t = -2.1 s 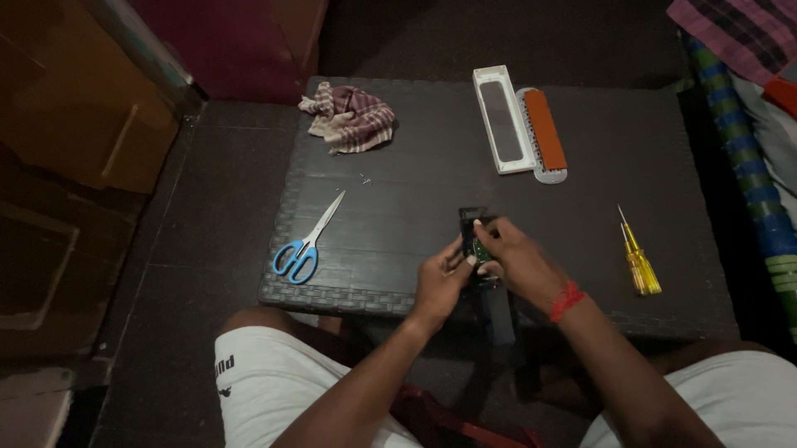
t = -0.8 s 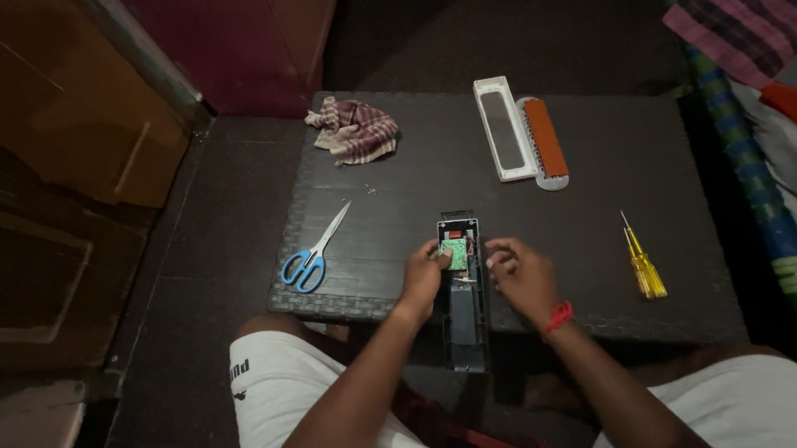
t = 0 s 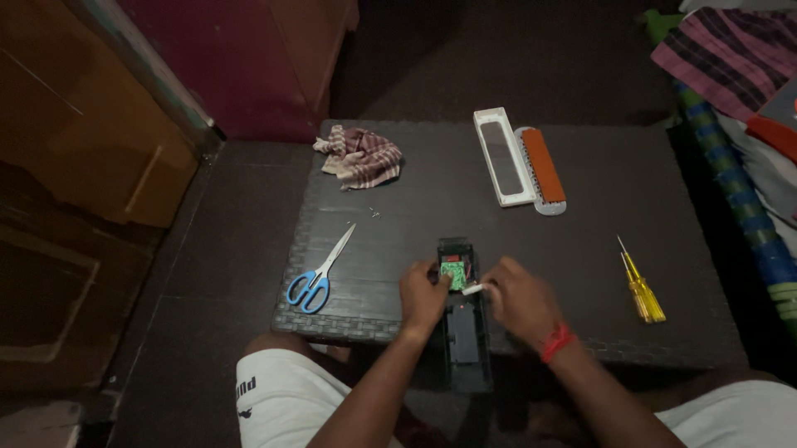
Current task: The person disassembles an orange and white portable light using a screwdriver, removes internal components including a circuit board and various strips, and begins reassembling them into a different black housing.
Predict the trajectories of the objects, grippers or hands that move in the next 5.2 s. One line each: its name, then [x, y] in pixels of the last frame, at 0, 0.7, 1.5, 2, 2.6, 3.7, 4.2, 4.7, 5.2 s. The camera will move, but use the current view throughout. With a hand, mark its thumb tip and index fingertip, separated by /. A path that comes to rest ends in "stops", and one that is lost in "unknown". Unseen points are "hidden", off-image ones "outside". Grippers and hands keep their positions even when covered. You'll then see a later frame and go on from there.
black plastic housing: [463, 316] [469, 316] [482, 329] [494, 339] [495, 334] [500, 338] stops
green circuit board: [453, 275] hidden hidden [482, 297] hidden [478, 298] stops
small white wired switch piece: [472, 290] [487, 285] [491, 286] [498, 289] [504, 285] [490, 289] stops
left hand: [450, 274]/[440, 259] [477, 288]/[479, 279] [486, 292]/[483, 284] [480, 301]/[481, 274] [486, 307]/[486, 283] [490, 300]/[484, 276] [486, 298]/[481, 280] [488, 298]/[488, 279] [487, 296]/[475, 271]
right hand: [489, 290]/[488, 289] [493, 273]/[491, 269] [511, 306]/[500, 279] [505, 298]/[504, 289] [511, 292]/[513, 287] [501, 297]/[498, 290] [495, 293]/[492, 293] [493, 289]/[494, 293] [488, 290]/[494, 295]

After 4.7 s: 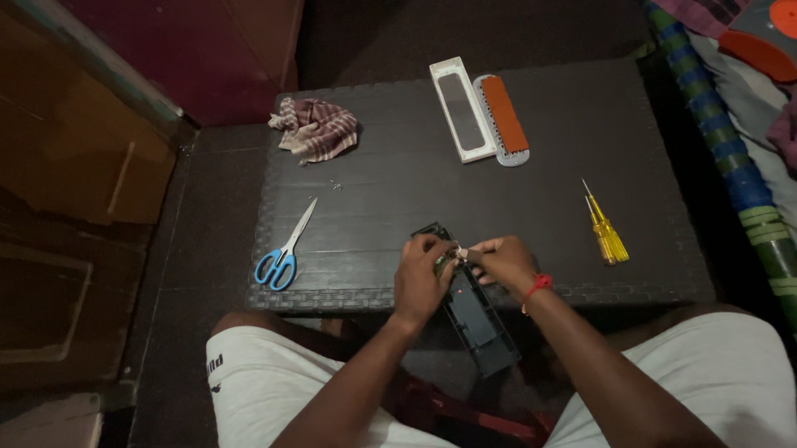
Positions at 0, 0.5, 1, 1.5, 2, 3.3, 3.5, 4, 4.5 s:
left hand: [455, 263]/[453, 244] [454, 261]/[440, 237] [455, 260]/[445, 247] [453, 263]/[445, 247] [455, 264]/[445, 248] [451, 277]/[447, 242] [447, 276]/[448, 244] [455, 277]/[449, 254] [448, 275]/[430, 243]
right hand: [464, 252]/[467, 257] [460, 254]/[467, 259] [458, 254]/[465, 256] [461, 254]/[464, 256] [459, 255]/[465, 256] [467, 251]/[469, 248] [468, 250]/[463, 246] stops

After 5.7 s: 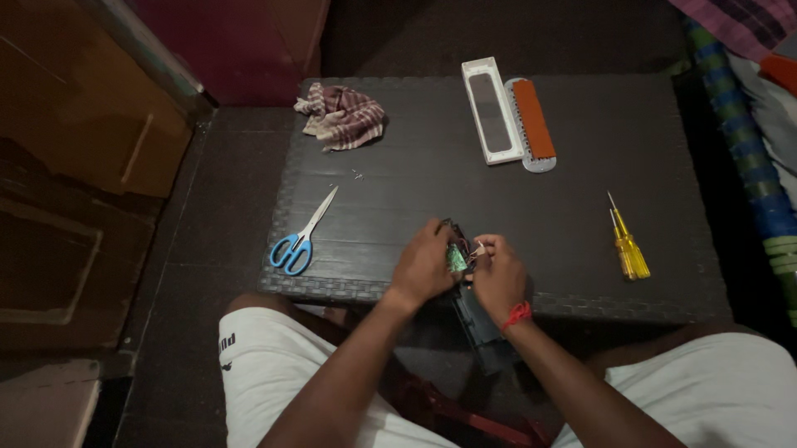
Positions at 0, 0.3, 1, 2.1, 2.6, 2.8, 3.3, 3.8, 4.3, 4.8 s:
black plastic housing: [473, 299] [470, 298] [455, 274] stops
green circuit board: [457, 259] [458, 257] [452, 243] [437, 227] [440, 232] stops
small white wired switch piece: [479, 249] [481, 249] [485, 236] [471, 236] [469, 224] [464, 224] [458, 229] [460, 227] [459, 231] hidden
left hand: [456, 270]/[454, 240] [453, 263]/[456, 240] [461, 256]/[450, 222] [442, 239]/[439, 203] [447, 245]/[439, 209] [445, 250]/[440, 212] [443, 251]/[440, 216] [444, 251]/[440, 216] [444, 254]/[435, 212] [433, 252]/[426, 208]
right hand: [481, 248]/[477, 241] [480, 248]/[474, 240] [485, 236]/[479, 228] [470, 240]/[473, 226] [470, 226]/[471, 218] [467, 224]/[467, 218] [460, 230]/[464, 225] [459, 229]/[464, 222] [459, 231]/[464, 226] [447, 249]/[432, 214]

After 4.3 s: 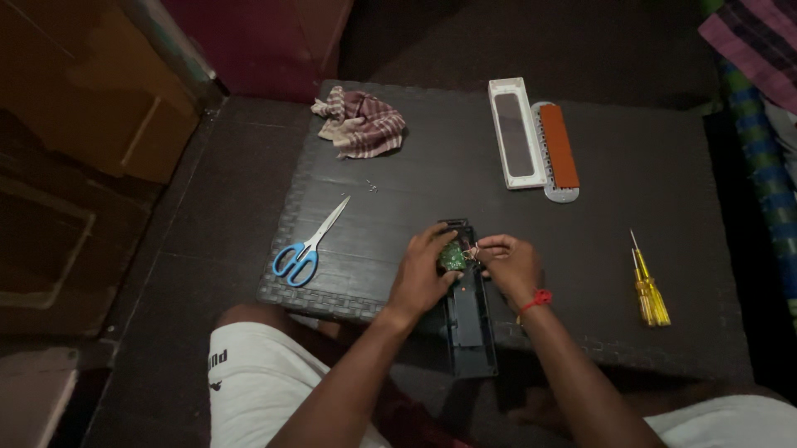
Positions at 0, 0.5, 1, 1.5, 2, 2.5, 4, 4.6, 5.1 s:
green circuit board: [453, 258] [458, 255] [458, 248] [461, 248] [461, 251] [462, 252] [466, 245] stops
left hand: [458, 275]/[454, 231] [445, 271]/[443, 224] [448, 268]/[439, 245] [447, 269]/[444, 260] [449, 259]/[446, 257] [448, 258]/[446, 255] [451, 268]/[448, 256] [450, 268]/[448, 257] [448, 256]/[449, 257]
right hand: [474, 251]/[479, 247] [461, 270]/[450, 232] [458, 269]/[453, 232] [461, 269]/[456, 234] [460, 271]/[453, 237] [457, 272]/[456, 237] [462, 265]/[461, 231] stops

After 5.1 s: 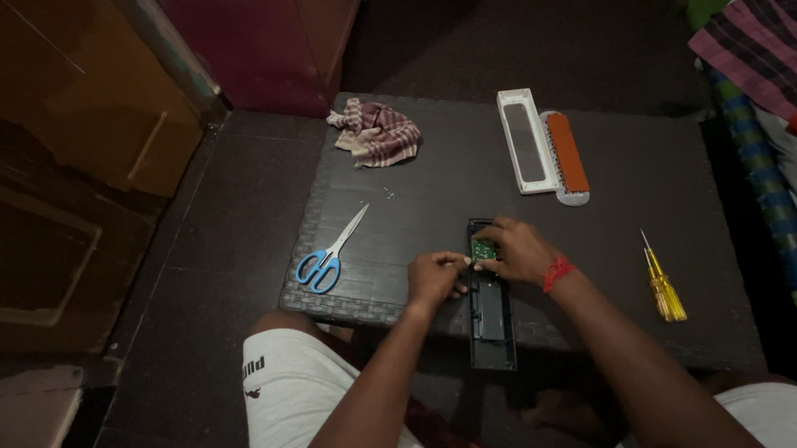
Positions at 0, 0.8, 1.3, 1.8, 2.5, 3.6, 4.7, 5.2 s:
black plastic housing: [489, 295] [490, 296] [497, 301] [502, 301] [500, 300] [494, 297] [471, 270] [484, 288]
green circuit board: [484, 250] [483, 256] [486, 260] [488, 264] [485, 260] [479, 256] [443, 243] [454, 260]
small white wired switch piece: hidden hidden hidden hidden hidden [498, 249] [458, 229] [469, 244]
left hand: [466, 260]/[466, 261] [462, 261]/[463, 262] [470, 267]/[466, 263] [472, 266]/[471, 265] [470, 263]/[468, 267] [469, 260]/[464, 266] [442, 249]/[426, 250] [442, 254]/[404, 224]
right hand: [480, 270]/[477, 238] [484, 272]/[480, 240] [490, 277]/[478, 244] [493, 281]/[480, 248] [493, 257]/[490, 227] [501, 256]/[498, 259] [524, 307]/[530, 279] [548, 346]/[560, 302]

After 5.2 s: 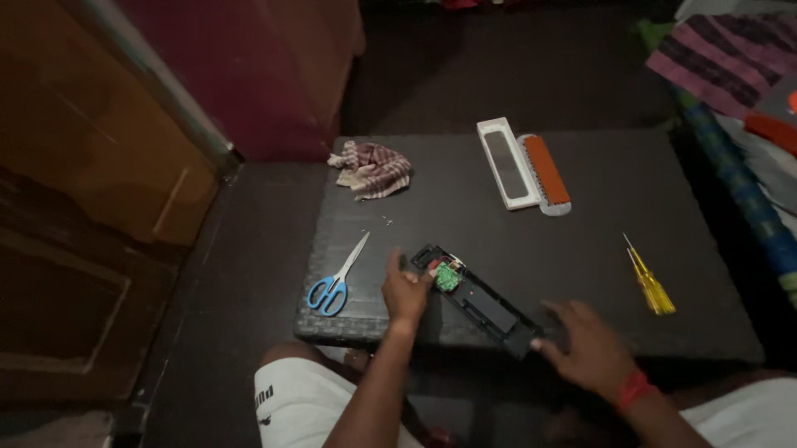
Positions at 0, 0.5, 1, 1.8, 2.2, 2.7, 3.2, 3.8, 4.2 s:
black plastic housing: [476, 300] [484, 281] [504, 286] [504, 286] [504, 286] [504, 286] [504, 286] [495, 275] [497, 280]
green circuit board: [446, 277] [449, 280] [464, 281] [491, 283] hidden hidden hidden [463, 275] [463, 282]
left hand: [434, 274]/[397, 250] [427, 287]/[410, 286] [362, 241]/[357, 241] [347, 240]/[350, 244] [347, 243]/[351, 247] [344, 242]/[351, 246] [350, 241]/[357, 247] [438, 259]/[436, 265] [466, 287]/[470, 273]
right hand: [540, 346]/[546, 304] [547, 310]/[535, 276] [422, 250]/[419, 241] [395, 231]/[400, 218] [392, 229]/[395, 226] [404, 224]/[399, 221] [404, 226]/[398, 222] [530, 200]/[532, 194] [557, 204]/[565, 183]

